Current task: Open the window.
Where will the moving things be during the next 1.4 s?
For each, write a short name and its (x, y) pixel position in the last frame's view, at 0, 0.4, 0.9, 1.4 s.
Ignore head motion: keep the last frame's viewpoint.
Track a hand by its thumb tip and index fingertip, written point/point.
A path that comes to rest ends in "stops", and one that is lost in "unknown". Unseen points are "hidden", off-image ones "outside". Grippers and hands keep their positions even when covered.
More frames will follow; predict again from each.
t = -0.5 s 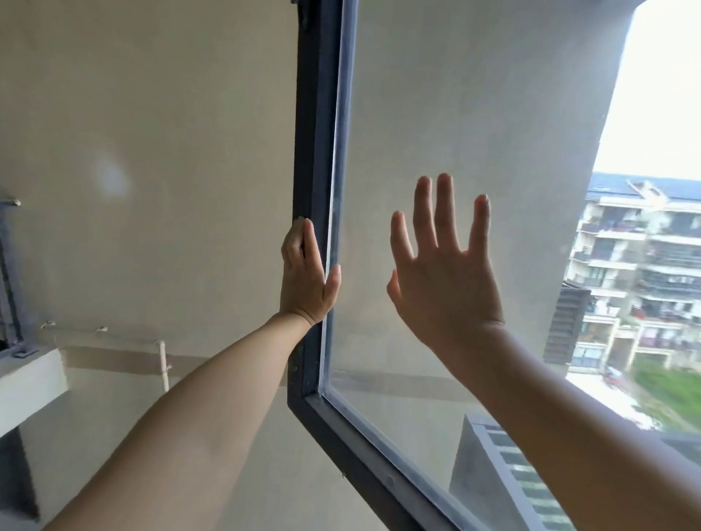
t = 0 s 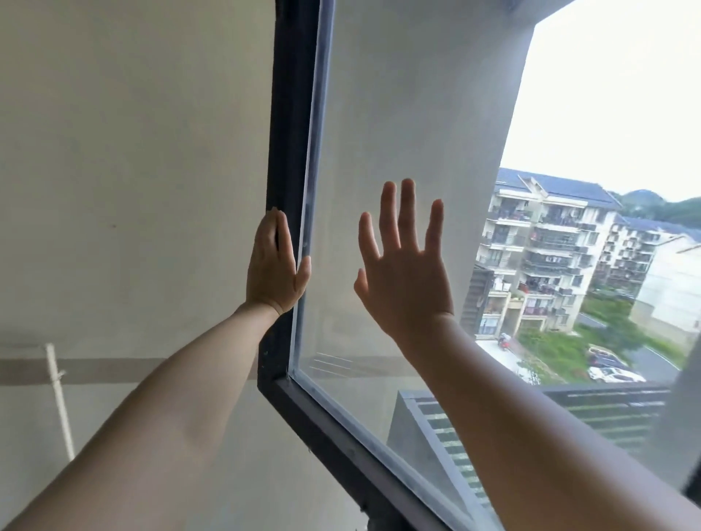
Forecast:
left hand: (302, 249)/(282, 221) (304, 239)/(275, 214) (309, 239)/(277, 212) (318, 245)/(284, 213)
right hand: (357, 266)/(369, 208) (339, 273)/(360, 209) (349, 274)/(364, 212) (347, 291)/(348, 217)

